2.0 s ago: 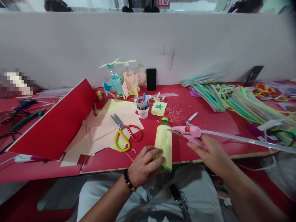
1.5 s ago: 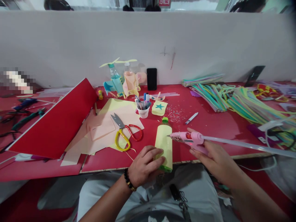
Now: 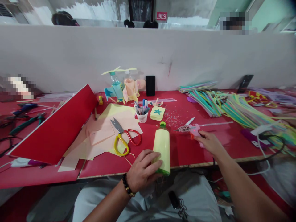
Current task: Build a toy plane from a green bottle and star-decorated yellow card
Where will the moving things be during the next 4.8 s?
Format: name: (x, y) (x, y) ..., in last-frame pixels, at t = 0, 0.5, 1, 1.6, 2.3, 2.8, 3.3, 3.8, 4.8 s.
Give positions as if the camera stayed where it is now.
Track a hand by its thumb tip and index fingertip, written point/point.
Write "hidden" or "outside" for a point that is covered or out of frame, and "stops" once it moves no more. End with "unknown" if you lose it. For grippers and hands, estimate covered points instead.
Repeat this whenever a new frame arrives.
pink hot glue gun: (193, 129) (203, 133) stops
yellow card wing with star: (158, 113) (158, 113) (156, 111) (186, 130) (164, 149) (164, 139) (164, 140) (163, 139) (161, 138)
left hand: (161, 174)/(162, 162) (160, 175)/(162, 163) (160, 175)/(162, 163) (157, 177)/(156, 157) (158, 147)/(155, 139) (162, 137)/(154, 130) (164, 138)/(155, 131) (162, 137)/(154, 132) (162, 137)/(153, 133)
right hand: (194, 136)/(194, 137) (176, 115)/(177, 114) (159, 108)/(161, 106) (193, 121)/(190, 117) (176, 136)/(173, 140) (170, 151)/(171, 138) (169, 151)/(169, 138) (173, 146)/(167, 136) (169, 145)/(160, 137)

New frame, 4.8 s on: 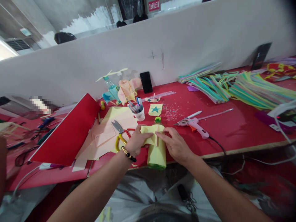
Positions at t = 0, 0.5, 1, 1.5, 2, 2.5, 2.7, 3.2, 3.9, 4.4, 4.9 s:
left hand: (156, 132)/(148, 129) (155, 132)/(148, 129) (154, 132)/(148, 128) (154, 133)/(148, 129) (151, 139)/(151, 125) (156, 142)/(161, 130) (157, 141)/(160, 130) (158, 141)/(160, 132) (161, 145)/(161, 129) (157, 145)/(159, 133) (157, 141)/(160, 133)
right hand: (165, 140)/(154, 133) (166, 139)/(155, 132) (166, 139)/(154, 133) (167, 139)/(156, 132) (167, 139)/(156, 133) (165, 139)/(157, 134) (165, 139)/(156, 134) (165, 139)/(156, 134) (169, 138)/(159, 132) (170, 142)/(159, 137) (171, 143)/(161, 136)

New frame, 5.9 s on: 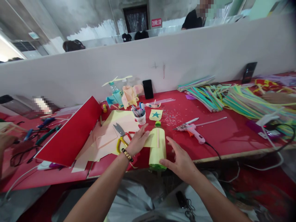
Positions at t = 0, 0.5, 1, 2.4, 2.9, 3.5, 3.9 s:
green bottle wrapped in yellow card: (158, 147) (161, 147) (160, 139) (154, 138) (155, 142) (151, 145) (149, 143)
yellow card wing with star: (151, 139) (157, 135) (169, 132) (173, 147) (180, 140) (166, 139) (162, 137)
left hand: (149, 131)/(149, 125) (156, 141)/(161, 128) (171, 162)/(174, 144) (162, 140)/(141, 119) (166, 145)/(141, 122) (161, 144)/(138, 127) (153, 139)/(137, 127)
right hand: (161, 160)/(167, 138) (163, 158)/(172, 134) (165, 159)/(169, 142) (182, 160)/(180, 133) (175, 164)/(173, 147) (170, 159)/(162, 148) (165, 158)/(159, 147)

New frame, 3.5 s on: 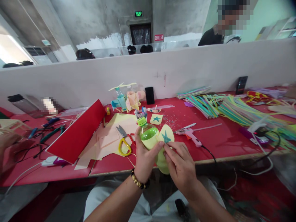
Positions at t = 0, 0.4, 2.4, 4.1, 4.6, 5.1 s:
green bottle wrapped in yellow card: (153, 142) (151, 141) (158, 133) hidden (157, 132) (158, 132)
yellow card wing with star: (166, 137) (163, 136) (176, 133) (171, 131) (168, 128) (164, 123)
left hand: (162, 141)/(142, 126) (155, 137)/(140, 127) (167, 135)/(153, 118) unknown
right hand: (169, 155)/(162, 143) (165, 156)/(160, 144) (170, 139)/(171, 132) (166, 125)/(164, 124) (164, 124)/(164, 125) (170, 130)/(164, 127)

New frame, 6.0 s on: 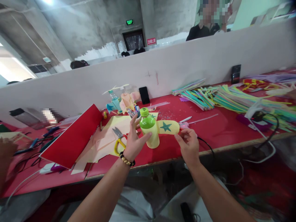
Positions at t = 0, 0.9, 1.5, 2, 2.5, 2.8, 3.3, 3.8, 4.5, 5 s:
green bottle wrapped in yellow card: (149, 128) (149, 128) (149, 124) (149, 124) (148, 124) (148, 124) (145, 127) (155, 147) (153, 143) (150, 142)
yellow card wing with star: (167, 128) (166, 125) (162, 118) (163, 119) (163, 119) (163, 119) (158, 116) (155, 131) (151, 128) (148, 128)
left hand: (151, 133)/(140, 115) (152, 134)/(140, 118) (153, 128)/(139, 115) (151, 131)/(137, 118) (123, 140)/(126, 146) (143, 139)/(138, 129) (148, 133)/(147, 125) (147, 157)/(148, 163) (141, 148)/(141, 140) (140, 147)/(140, 139)
right hand: (176, 134)/(181, 132) (173, 125)/(175, 126) (175, 131)/(179, 125) (172, 134)/(175, 129) (170, 135)/(173, 143) (162, 140)/(164, 140) (159, 146)/(163, 132) (170, 153)/(170, 140) (168, 147)/(168, 133) (160, 112)/(160, 112)

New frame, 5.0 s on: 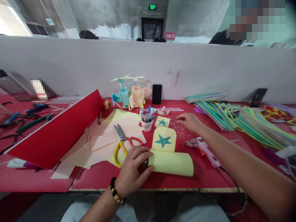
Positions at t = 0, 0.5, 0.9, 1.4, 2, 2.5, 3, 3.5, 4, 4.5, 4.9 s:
green bottle wrapped in yellow card: (167, 163) (165, 160) (167, 159) (169, 158) (168, 156) (169, 156) (168, 156) (167, 158) stops
yellow card wing with star: (162, 122) (162, 121) (180, 118) (173, 189) (167, 188) (172, 182) (172, 186) (168, 187) (166, 190) stops
left hand: (151, 166)/(154, 156) (150, 165)/(154, 154) (151, 164)/(153, 152) (150, 165)/(153, 154) (152, 166)/(155, 167) (153, 165)/(155, 167) (153, 166)/(156, 168) (152, 165)/(153, 168) (151, 165)/(153, 168) (150, 169)/(153, 153) (151, 167)/(152, 163)
right hand: (176, 121)/(176, 120) (166, 118)/(167, 116) (186, 112)/(184, 110) (183, 172)/(181, 167) (175, 168)/(175, 165) (182, 167)/(180, 162) (181, 166)/(179, 161) (178, 168)/(179, 163) (181, 169)/(178, 171) stops

